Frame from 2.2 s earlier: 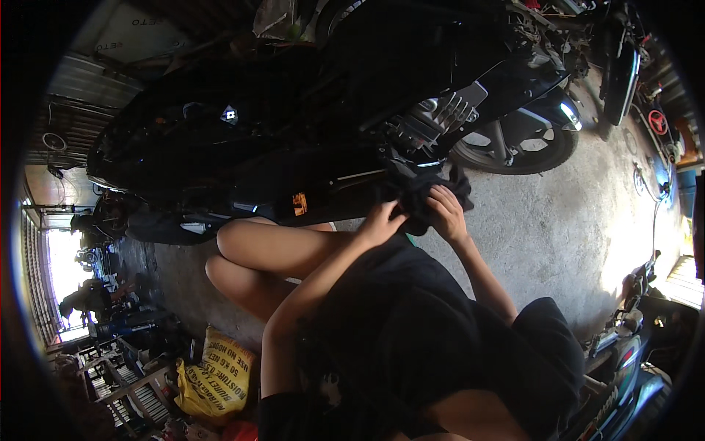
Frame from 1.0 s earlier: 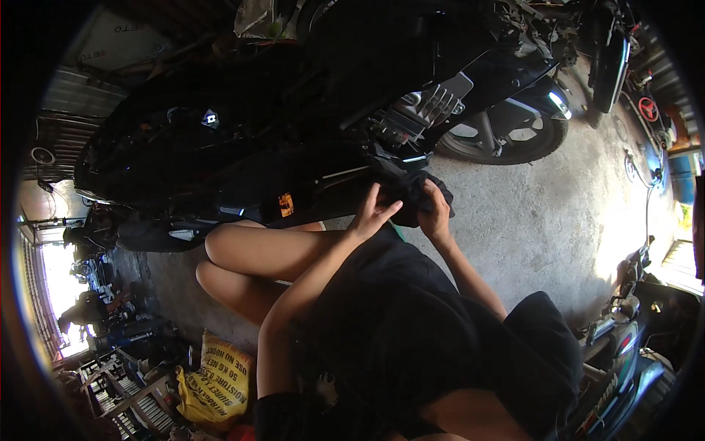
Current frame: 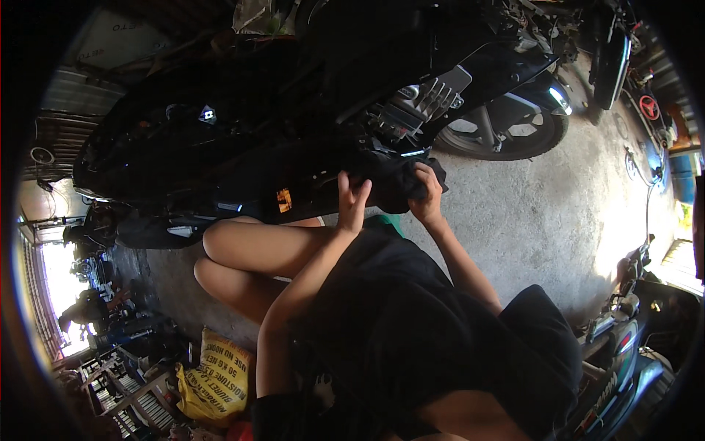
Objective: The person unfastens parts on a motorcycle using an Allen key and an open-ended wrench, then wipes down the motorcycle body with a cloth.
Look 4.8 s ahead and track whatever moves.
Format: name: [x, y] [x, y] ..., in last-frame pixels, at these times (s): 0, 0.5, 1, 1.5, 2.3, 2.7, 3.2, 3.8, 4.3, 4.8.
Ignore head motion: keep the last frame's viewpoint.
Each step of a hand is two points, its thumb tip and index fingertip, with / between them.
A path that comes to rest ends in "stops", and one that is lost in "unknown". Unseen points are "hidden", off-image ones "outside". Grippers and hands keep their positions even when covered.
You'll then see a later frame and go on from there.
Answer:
black cloth: [397, 182] [396, 180] [409, 181] [410, 176] [412, 198] [400, 184] [425, 188] [412, 188] [423, 190] [393, 174]
left hand: [367, 183]/[360, 167] [352, 174]/[354, 165] [388, 197]/[375, 171] [391, 208]/[387, 187] [394, 207]/[386, 187] [383, 192]/[363, 162] [402, 212]/[401, 186] [395, 200]/[378, 179] [402, 207]/[394, 192] [384, 192]/[366, 162]
right hand: [411, 189]/[412, 170] [413, 180]/[414, 155] [436, 179]/[440, 156] [434, 173]/[441, 151] [431, 198]/[433, 179] [415, 193]/[415, 168] [441, 182]/[441, 160] [430, 182]/[428, 161] [432, 184]/[430, 162] [401, 185]/[399, 160]

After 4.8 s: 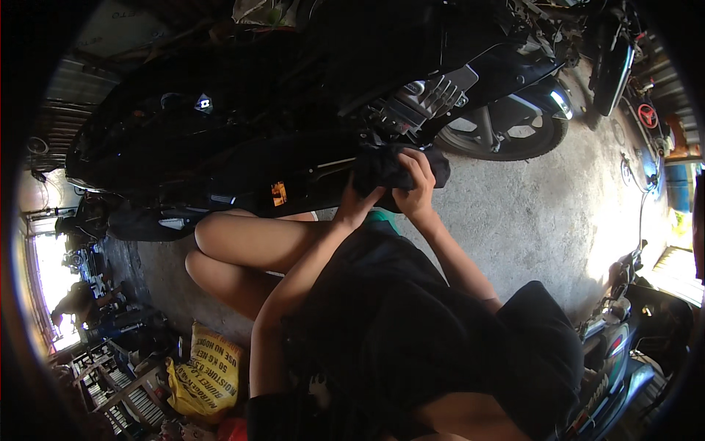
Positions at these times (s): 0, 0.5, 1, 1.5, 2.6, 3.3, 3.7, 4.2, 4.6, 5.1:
black cloth: [391, 170] [401, 179] [384, 172] [392, 175] [361, 153] [369, 156] [374, 172] [418, 133] [422, 135] [430, 138]
left hand: [381, 188]/[364, 156] [368, 173]/[367, 164] [353, 176]/[358, 163] [361, 168]/[371, 165] [332, 165]/[346, 147] [369, 180]/[362, 156] [323, 162]/[339, 143] [399, 114]/[398, 77] [390, 118]/[392, 86] [395, 112]/[413, 79]
right hand: [399, 181]/[399, 156] [407, 185]/[407, 159] [387, 188]/[385, 161] [405, 183]/[401, 160] [371, 165]/[361, 136] [386, 154]/[376, 128] [397, 202]/[384, 181] [427, 165]/[437, 155] [438, 170]/[443, 151] [446, 145]/[459, 133]

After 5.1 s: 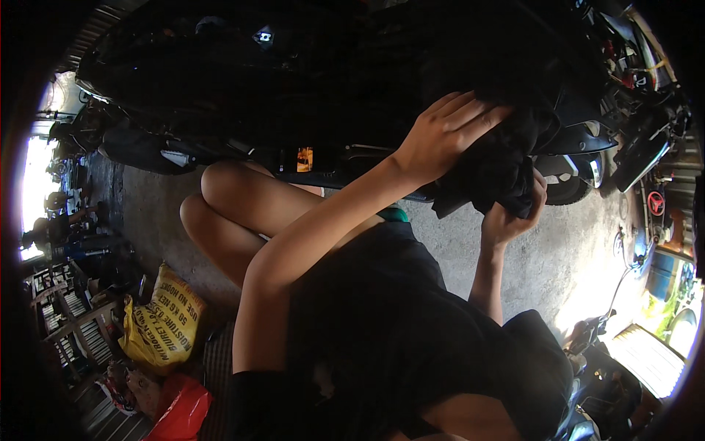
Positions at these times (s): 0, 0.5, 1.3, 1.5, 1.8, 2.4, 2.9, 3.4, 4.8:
black cloth: [496, 165] [501, 167] [513, 148] [542, 159] [540, 149] [546, 158] [516, 145] [506, 145] [532, 151]
left hand: [472, 126]/[508, 107] [479, 139]/[508, 120] [474, 136]/[502, 109] [504, 139]/[534, 116] [494, 136]/[525, 112] [509, 135]/[534, 117] [472, 134]/[494, 113] [462, 140]/[484, 117] [492, 132]/[523, 110]
right hand: [504, 176]/[521, 170] [512, 181]/[533, 176] [525, 157]/[553, 158] [559, 172]/[582, 182] [565, 155]/[588, 166] [566, 166]/[590, 176] [536, 158]/[569, 159] [519, 160]/[558, 155] [545, 168]/[569, 168]

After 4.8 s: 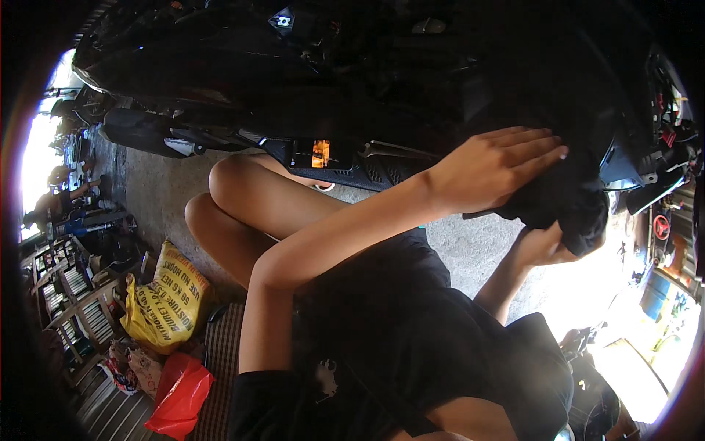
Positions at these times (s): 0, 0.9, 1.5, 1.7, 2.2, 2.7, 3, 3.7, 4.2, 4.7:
black cloth: [562, 190] [513, 188] [620, 232] [607, 172] [590, 186] [557, 174] [569, 179] [547, 168] [576, 176] [577, 186]
left hand: [527, 163]/[564, 149] [459, 166]/[486, 152] [589, 145]/[607, 119] [577, 142]/[575, 108] [551, 162]/[571, 123] [503, 158]/[519, 111] [546, 141]/[574, 105] [509, 131]/[538, 95] [530, 127]/[561, 89] [555, 154]/[594, 109]
right hand: [570, 208]/[593, 210] [513, 206]/[540, 206] [622, 260]/[630, 264] [628, 194]/[642, 212] [598, 219]/[615, 240] [569, 204]/[594, 218] [587, 202]/[610, 218] [541, 183]/[573, 197] [592, 199]/[614, 211] [587, 207]/[599, 214]

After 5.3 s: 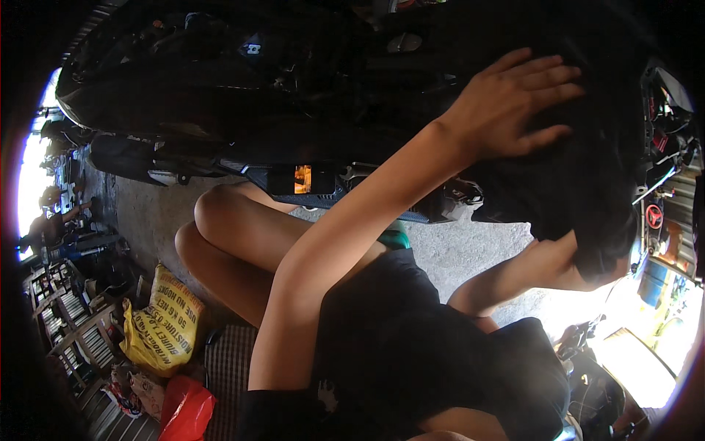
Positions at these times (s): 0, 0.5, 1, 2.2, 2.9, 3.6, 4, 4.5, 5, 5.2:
black cloth: [573, 187] [525, 188] [531, 175] [546, 193] [549, 237] [568, 184] [545, 190] [557, 199] [557, 202] [551, 159]
left hand: [564, 136]/[583, 96] [503, 135]/[503, 74] [518, 97]/[500, 37] [569, 114]/[546, 51] [603, 221]/[618, 180] [543, 266]/[579, 185] [549, 228]/[581, 156] [545, 222]/[574, 158] [540, 224]/[572, 159] [521, 218]/[563, 175]
right hand: [597, 211]/[615, 226] [527, 203]/[551, 204] [540, 193]/[568, 196] [552, 230]/[575, 228] [555, 251]/[577, 252] [585, 200]/[621, 190] [499, 322]/[546, 276] [289, 340]/[290, 320] [325, 321]/[326, 297] [517, 256]/[524, 249]

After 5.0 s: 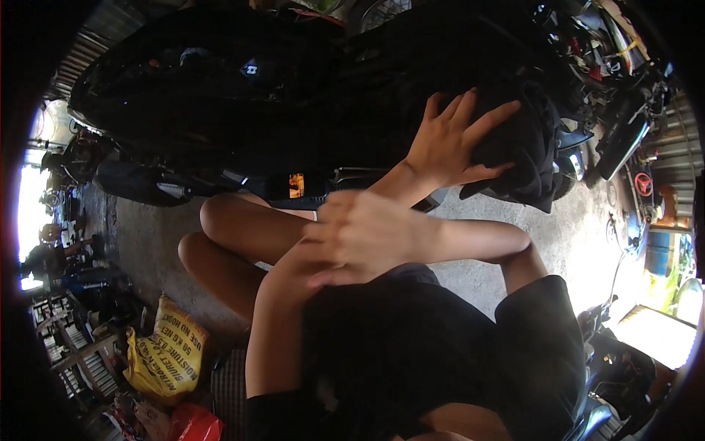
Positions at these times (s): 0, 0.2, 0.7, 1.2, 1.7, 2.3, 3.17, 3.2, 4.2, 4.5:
black cloth: [513, 146] [497, 112] [483, 137] [473, 135] [448, 164] [427, 174] [388, 161] [389, 167] [429, 144] [433, 148]
left hand: [506, 172]/[512, 104] [489, 174]/[509, 120] [473, 169]/[496, 175] [462, 194]/[473, 201] [441, 223]/[446, 218] [416, 222]/[421, 224] [335, 165]/[340, 152] [332, 166]/[337, 152] [342, 179]/[348, 170] [346, 182]/[351, 174]
right hand: [322, 283]/[321, 257] [470, 163]/[474, 156] [495, 108]/[485, 88] [494, 109]/[499, 104] [416, 107]/[409, 105] [395, 137]/[411, 90] [427, 122]/[446, 99] [432, 128]/[446, 110] [505, 114]/[518, 94] [523, 145]/[525, 127]

